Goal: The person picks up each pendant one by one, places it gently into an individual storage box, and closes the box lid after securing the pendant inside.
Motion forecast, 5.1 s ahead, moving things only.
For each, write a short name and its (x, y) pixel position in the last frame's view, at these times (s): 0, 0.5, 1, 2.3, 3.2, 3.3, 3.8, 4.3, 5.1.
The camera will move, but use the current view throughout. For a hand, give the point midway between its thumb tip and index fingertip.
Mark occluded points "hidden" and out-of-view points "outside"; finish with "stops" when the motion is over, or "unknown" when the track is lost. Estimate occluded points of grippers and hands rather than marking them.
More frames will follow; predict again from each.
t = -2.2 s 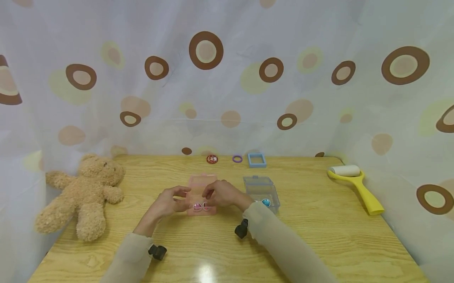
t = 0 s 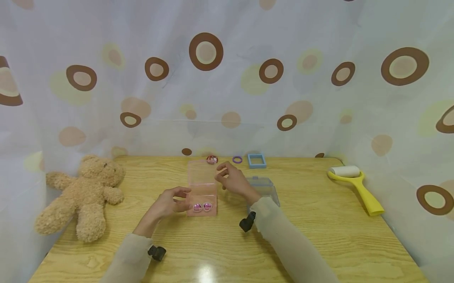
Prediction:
left hand: (197, 196) (198, 196) (197, 196) (196, 193) (194, 188) (194, 187) (209, 184) (232, 187) (254, 195)
right hand: (221, 172) (221, 173) (220, 179) (219, 195) (228, 186) (231, 184) (249, 177) (266, 172) (274, 177)

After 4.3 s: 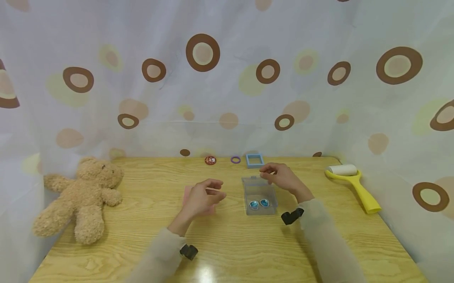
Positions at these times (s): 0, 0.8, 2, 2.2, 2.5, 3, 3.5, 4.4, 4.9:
left hand: (230, 187) (252, 195) (254, 196) (254, 196) stops
right hand: (264, 172) (272, 176) (273, 175) (276, 171) (277, 167) (279, 170) (278, 179) (276, 192) (276, 193)

